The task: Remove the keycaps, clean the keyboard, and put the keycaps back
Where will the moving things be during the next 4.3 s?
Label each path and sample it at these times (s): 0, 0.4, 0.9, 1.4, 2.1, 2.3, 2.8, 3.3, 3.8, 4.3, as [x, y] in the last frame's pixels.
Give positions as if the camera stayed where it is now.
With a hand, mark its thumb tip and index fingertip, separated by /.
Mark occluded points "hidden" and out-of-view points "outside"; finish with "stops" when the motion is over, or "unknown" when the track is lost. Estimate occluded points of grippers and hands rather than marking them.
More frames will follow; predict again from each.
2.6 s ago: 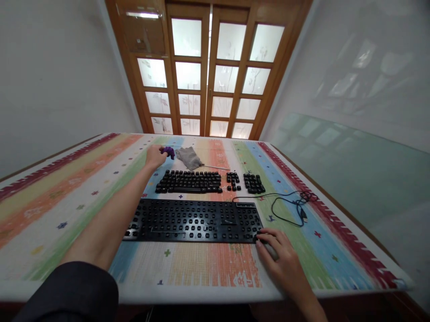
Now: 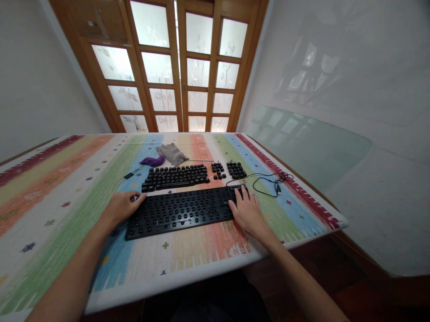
black keyboard base: [191, 210] [201, 207] stops
left hand: [147, 195]/[142, 202] [148, 197]/[146, 199] [151, 197]/[151, 195] [197, 220]/[196, 199] [197, 220]/[195, 198] [196, 217]/[194, 198] [153, 163]/[155, 164] [152, 169]/[153, 170] [152, 170]/[152, 170] [149, 166]/[149, 165]
right hand: [231, 201]/[236, 190] [215, 203]/[222, 188] [214, 203]/[216, 189] [207, 211]/[204, 192] stops

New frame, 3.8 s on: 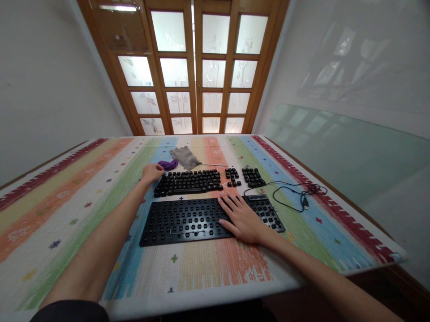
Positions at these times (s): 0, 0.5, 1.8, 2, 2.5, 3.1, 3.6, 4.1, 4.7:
black keycap: [165, 173] [161, 166] [153, 201] stops
left hand: [164, 173]/[164, 173] [162, 170]/[162, 169] [153, 205]/[155, 200] [153, 205]/[154, 201] [153, 205]/[155, 200] [152, 204]/[154, 203] stops
right hand: [219, 222]/[216, 200] [219, 223]/[216, 200] [164, 207]/[159, 203] [156, 206]/[152, 203] [154, 207]/[153, 207] [153, 208]/[152, 206] [154, 208]/[154, 207] stops

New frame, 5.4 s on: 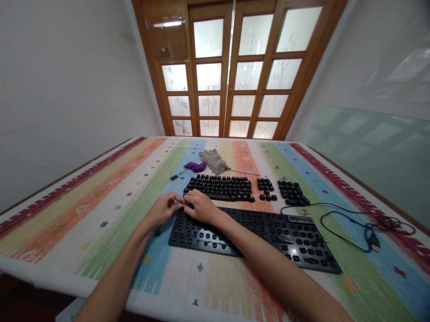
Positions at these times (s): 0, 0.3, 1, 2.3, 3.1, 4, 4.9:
black keycap: hidden hidden hidden hidden [198, 176] [192, 172] [192, 203]
right hand: [184, 206]/[184, 208] [185, 207]/[185, 209] [186, 205]/[185, 206] [190, 202]/[186, 204] [198, 175]/[197, 177] [193, 176]/[191, 174] [192, 207]/[191, 204]

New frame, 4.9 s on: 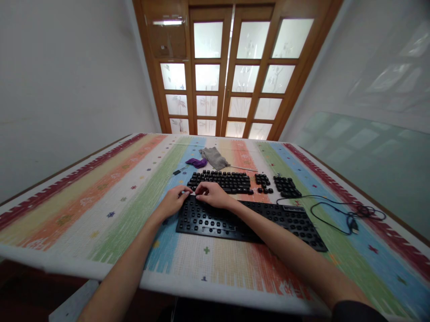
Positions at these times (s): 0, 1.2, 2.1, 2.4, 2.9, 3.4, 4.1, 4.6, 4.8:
black keycap: hidden hidden hidden hidden hidden [204, 173] [203, 172] [203, 176] [200, 187]
left hand: [189, 193]/[192, 194] [196, 195]/[194, 198] [191, 201]/[194, 199] [191, 201]/[194, 200] [197, 194]/[196, 198] stops
right hand: [197, 198]/[195, 196] [198, 196]/[195, 194] [194, 208]/[188, 209] [193, 212]/[189, 208] [208, 189]/[204, 190] [207, 173]/[205, 173] [205, 170]/[203, 171] [204, 178]/[203, 177] [202, 189]/[201, 189]

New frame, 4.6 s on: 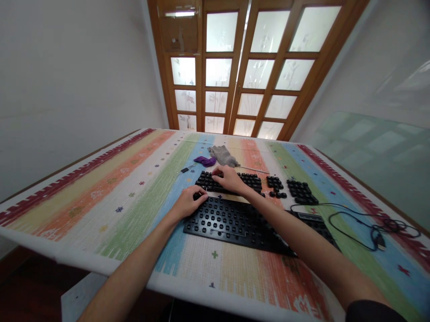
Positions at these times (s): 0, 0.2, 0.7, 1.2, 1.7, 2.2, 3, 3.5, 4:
black keycap: [212, 175] [210, 187] [210, 195] [209, 195] [210, 195] hidden hidden hidden hidden
left hand: [207, 196]/[207, 197] [208, 196]/[207, 197] [208, 195]/[207, 197] [208, 195]/[207, 197] [209, 197]/[208, 197] [209, 197]/[206, 196] [202, 198]/[203, 200] [212, 205]/[215, 195] [219, 217]/[218, 196]
right hand: [214, 177]/[212, 177] [212, 189]/[210, 189] [212, 197]/[211, 197] [213, 198]/[211, 198] [214, 199]/[208, 196] [214, 199]/[205, 194] [200, 199]/[199, 203] [217, 194]/[215, 195] [219, 172]/[218, 172]

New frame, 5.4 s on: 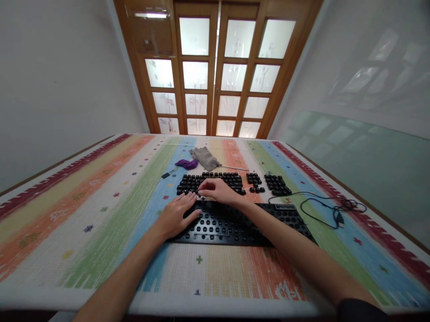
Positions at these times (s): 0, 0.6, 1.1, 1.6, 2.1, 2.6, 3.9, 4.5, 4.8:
right hand: [199, 194]/[199, 193] [199, 201]/[197, 201] [200, 202]/[197, 200] [201, 202]/[196, 194] [201, 199]/[196, 197] [197, 197]/[196, 199] [208, 176]/[204, 177] stops

